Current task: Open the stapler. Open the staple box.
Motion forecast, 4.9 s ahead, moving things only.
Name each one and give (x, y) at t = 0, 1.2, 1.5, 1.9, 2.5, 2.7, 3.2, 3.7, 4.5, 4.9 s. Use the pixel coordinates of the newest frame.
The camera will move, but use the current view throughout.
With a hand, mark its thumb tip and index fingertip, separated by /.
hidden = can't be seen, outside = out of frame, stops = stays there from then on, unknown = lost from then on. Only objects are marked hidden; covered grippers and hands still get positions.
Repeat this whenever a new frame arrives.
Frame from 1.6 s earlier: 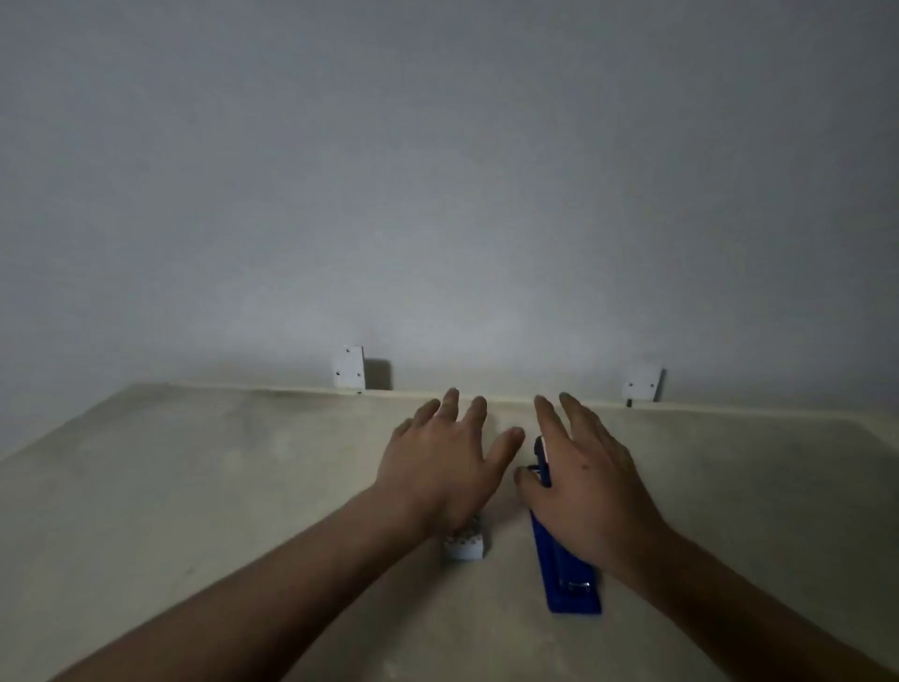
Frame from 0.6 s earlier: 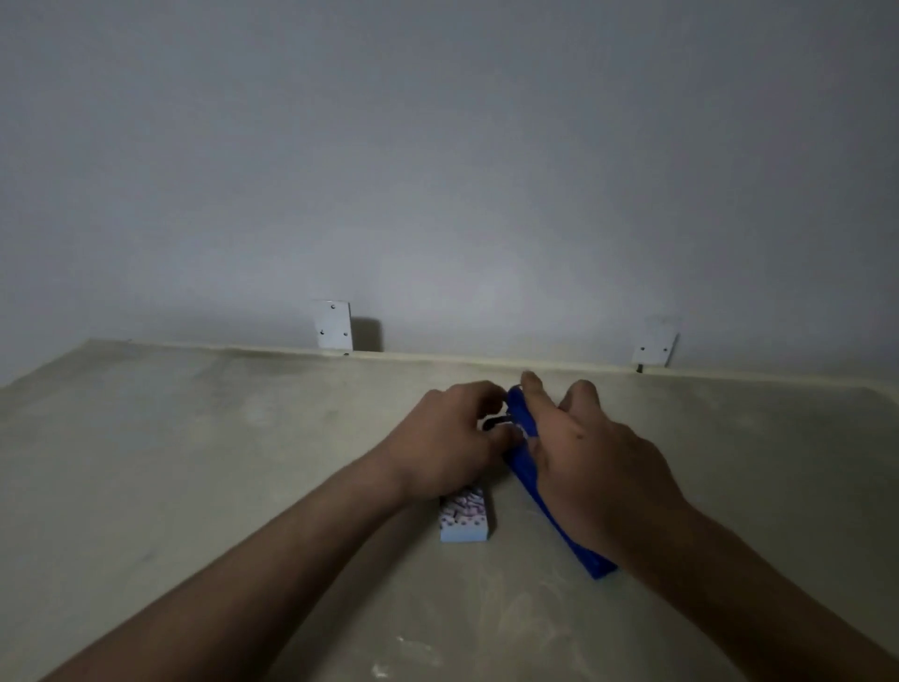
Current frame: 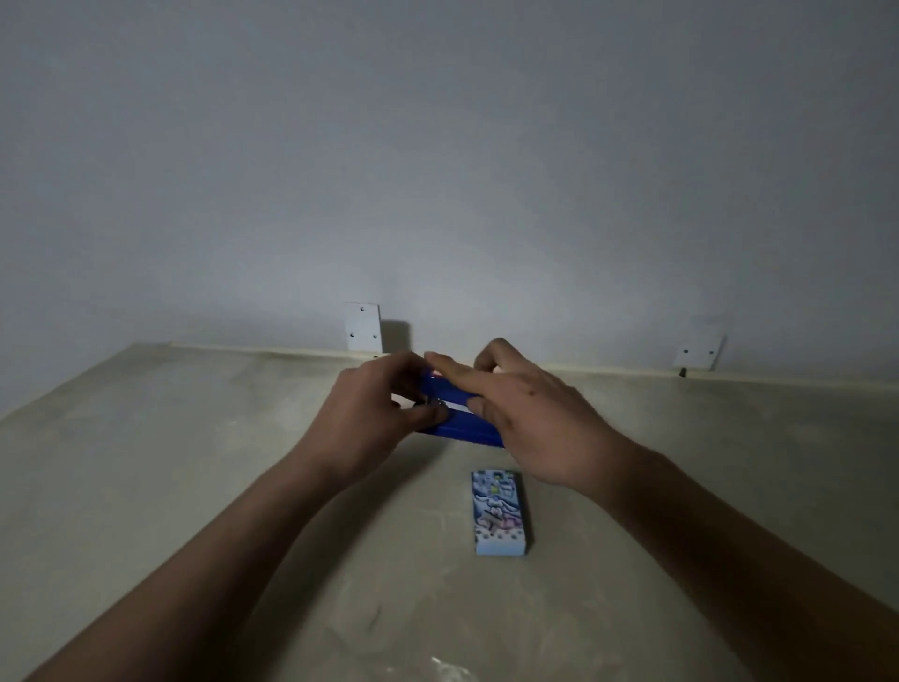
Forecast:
blue stapler: (475, 413) (453, 425) (453, 425) (453, 427) (451, 426) (454, 425) (496, 424) (535, 437) (546, 447) (541, 445)
left hand: (444, 410)/(438, 378) (425, 431)/(421, 406) (424, 430)/(418, 412) (425, 430)/(422, 406) (421, 428)/(432, 395) (432, 424)/(435, 403) (432, 424)/(440, 391) (424, 428)/(429, 409) (437, 426)/(445, 408) (433, 425)/(435, 413)
right hand: (475, 394)/(428, 337) (433, 407)/(445, 394) (433, 406)/(446, 394) (435, 405)/(445, 393) (448, 384)/(459, 374) (453, 377)/(460, 368) (501, 361)/(514, 286) (574, 366)/(613, 296) (627, 451)/(655, 444) (619, 455)/(637, 433)

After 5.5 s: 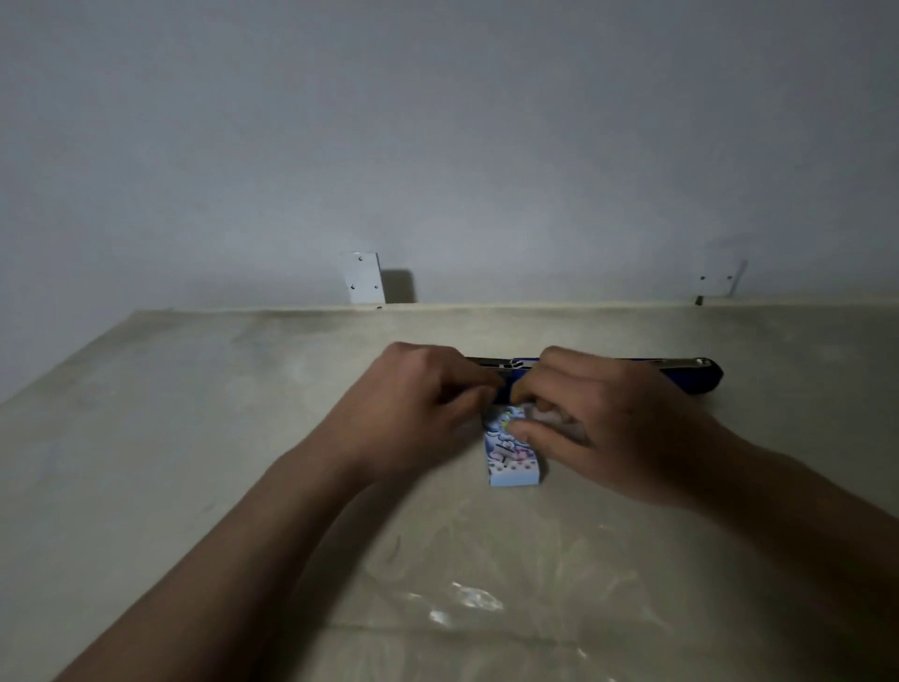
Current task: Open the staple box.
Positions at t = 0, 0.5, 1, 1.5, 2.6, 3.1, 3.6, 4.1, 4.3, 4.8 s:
light blue patterned staple box: (511, 446) (513, 450) (510, 443) (503, 433) (502, 439) (513, 432) (531, 433) stops
left hand: (484, 387)/(505, 387) (500, 406)/(515, 401) (498, 409)/(515, 400) (497, 447)/(520, 392) (495, 462)/(497, 417) (496, 451)/(500, 413) (511, 463)/(512, 411) (486, 460)/(487, 412) (498, 432)/(484, 415) (484, 435)/(489, 431)
right hand: (516, 424)/(521, 409) (516, 476)/(506, 444) (520, 460)/(531, 454) (537, 439)/(546, 444) (536, 441)/(552, 441) (540, 424)/(530, 416) (525, 462)/(522, 410) (530, 462)/(530, 419) stops

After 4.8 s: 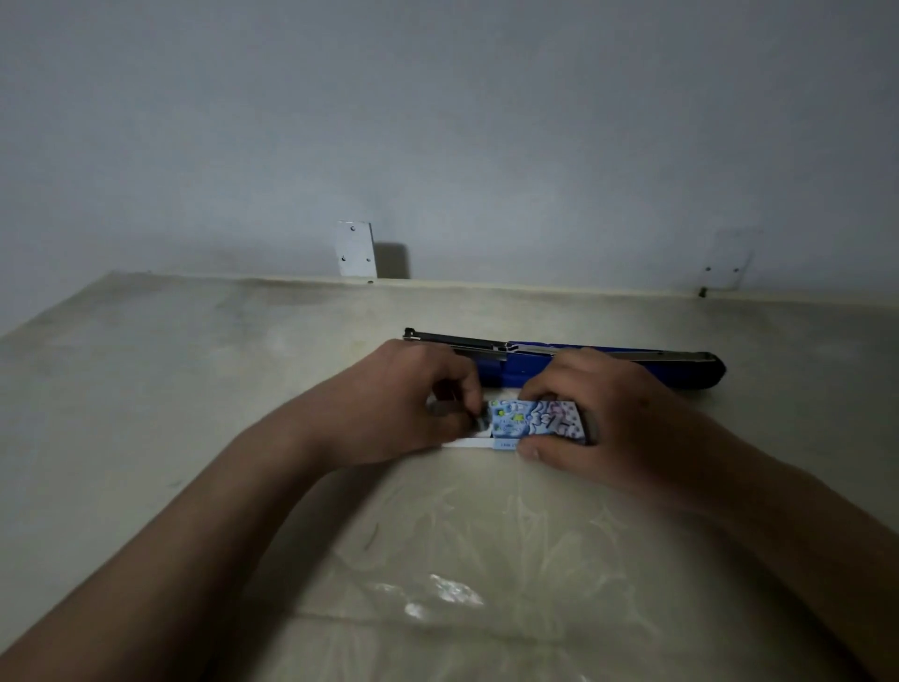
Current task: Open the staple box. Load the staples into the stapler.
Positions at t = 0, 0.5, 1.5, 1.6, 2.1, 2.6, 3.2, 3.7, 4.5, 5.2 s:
short silver staple strip: (480, 420) (482, 406) (482, 346) (479, 340) (446, 298) (435, 313) (429, 334) (424, 336) (415, 339) (415, 336)
left hand: (471, 420)/(477, 416) (467, 401)/(466, 407) (473, 328)/(476, 347) (470, 322)/(472, 341) (434, 288)/(442, 298) (429, 315)/(431, 314) (419, 338)/(420, 333) (417, 349)/(408, 338) stops
right hand: (519, 450)/(519, 404) (516, 450)/(515, 398) (481, 355)/(502, 340) (476, 348)/(491, 331) (446, 294)/(448, 296) (436, 308)/(443, 309) (433, 331)/(433, 332) (430, 330)/(430, 335) (418, 340)/(416, 340) (430, 345)/(415, 332)

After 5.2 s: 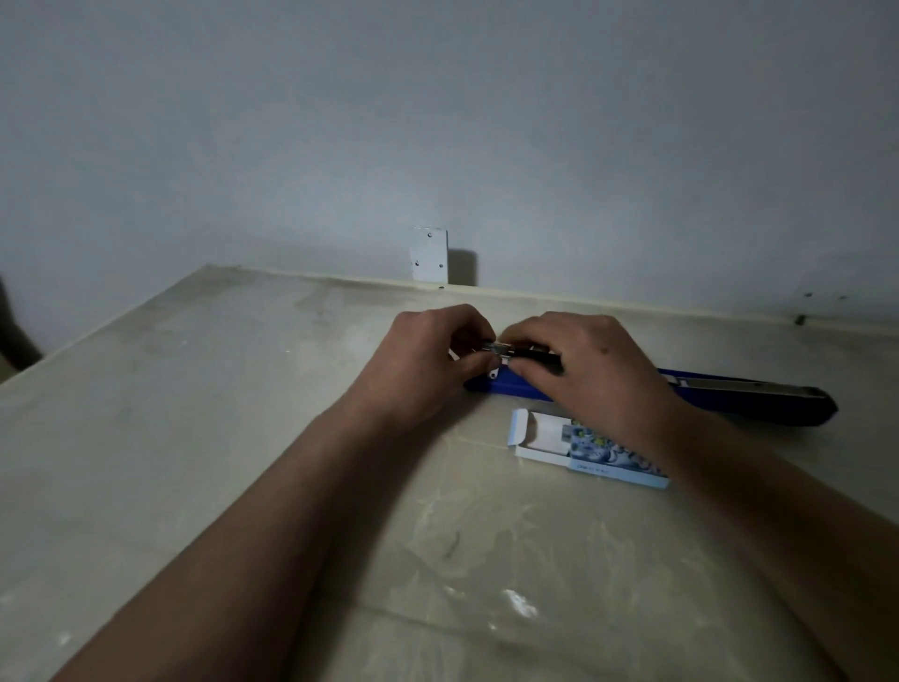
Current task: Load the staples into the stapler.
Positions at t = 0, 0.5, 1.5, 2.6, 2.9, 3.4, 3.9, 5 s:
short silver staple strip: (567, 433) (567, 433) (567, 433) (567, 433) (570, 434) (568, 431) (555, 395) (581, 374)
left hand: (490, 358)/(491, 347) (493, 359)/(490, 347) (540, 394)/(554, 401) (545, 419)/(554, 414) (564, 436)/(567, 433) (558, 436)/(556, 436) (544, 389)/(544, 395) (571, 376)/(573, 374)
right hand: (511, 357)/(496, 343) (514, 356)/(507, 356) (561, 407)/(562, 390) (569, 472)/(567, 427) (570, 469)/(572, 429) (569, 471)/(566, 426) (564, 449)/(568, 420) (580, 386)/(591, 374)

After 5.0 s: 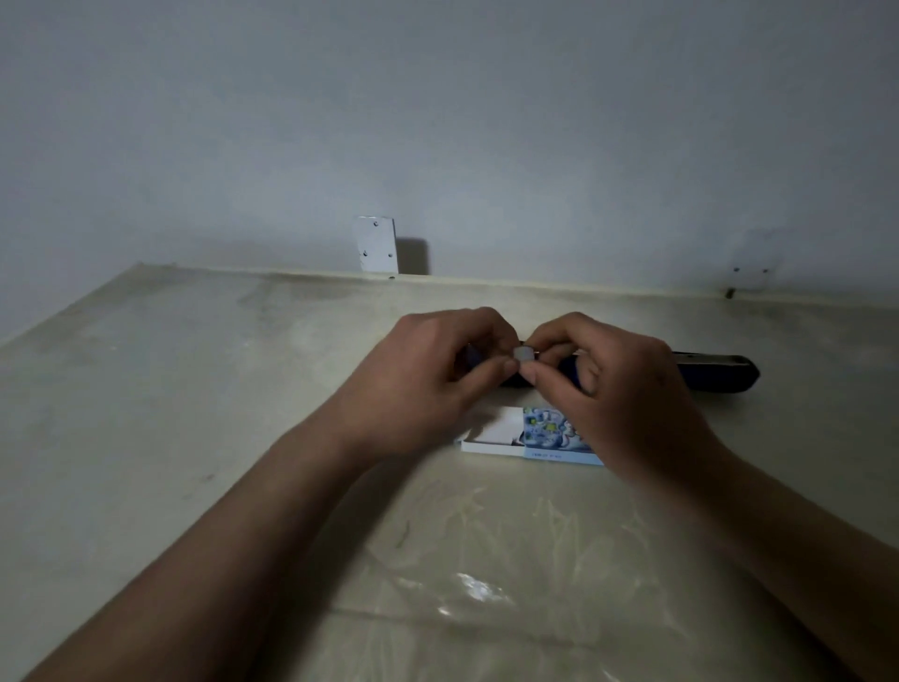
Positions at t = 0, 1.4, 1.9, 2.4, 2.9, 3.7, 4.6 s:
short silver staple strip: (524, 354) (465, 333) (466, 333) (459, 340) (462, 343) (463, 337) (467, 344)
left hand: (513, 356)/(516, 355) (460, 338)/(461, 330) (460, 340)/(459, 331) (457, 351)/(458, 338) (457, 355)/(462, 338) (454, 344)/(457, 328) (450, 343)/(470, 333)
right hand: (524, 365)/(533, 353) (464, 336)/(466, 333) (465, 337)/(468, 330) (462, 342)/(464, 343) (466, 346)/(467, 347) stops

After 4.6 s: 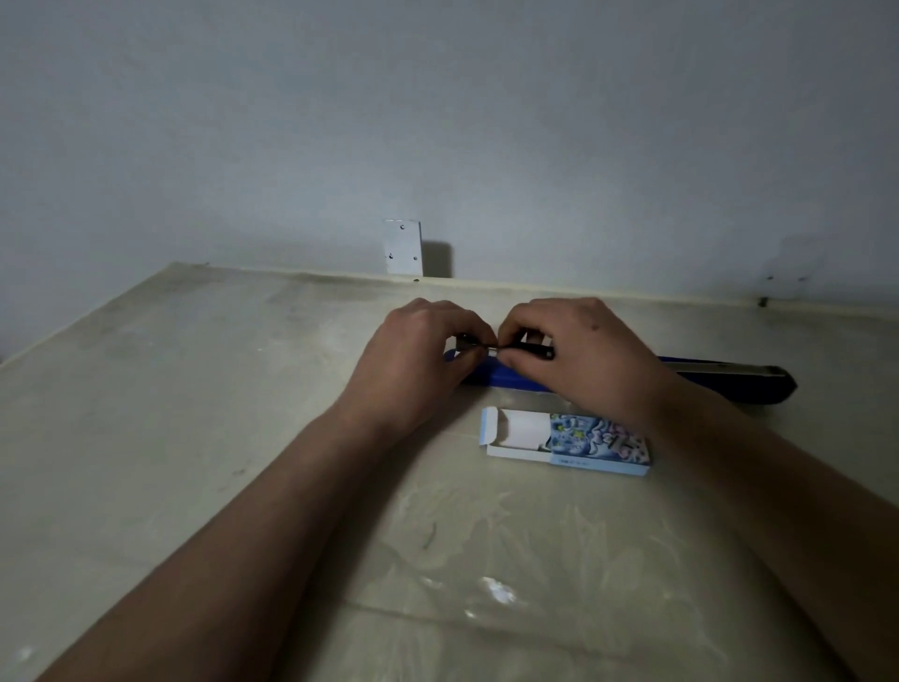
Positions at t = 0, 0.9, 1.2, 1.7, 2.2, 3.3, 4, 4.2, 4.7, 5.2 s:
small silver staple piece: hidden hidden hidden (548, 435) (548, 434) (548, 434) (542, 396) (552, 392) (562, 387) (558, 379)
left hand: (476, 348)/(496, 338) (527, 378)/(521, 387) (536, 410)/(524, 409) (520, 407)/(506, 408) (549, 420)/(539, 423) (542, 423)/(533, 430) (534, 377)/(529, 383) (541, 376)/(539, 386) (554, 379)/(554, 392) (552, 383)/(562, 373)
right hand: (497, 351)/(497, 349) (557, 433)/(560, 403) (553, 472)/(557, 416) (560, 461)/(561, 413) (561, 464)/(563, 416) (562, 462)/(562, 413) (554, 419)/(566, 409) (557, 392)/(565, 387) (565, 389)/(568, 385) (564, 375)/(579, 391)

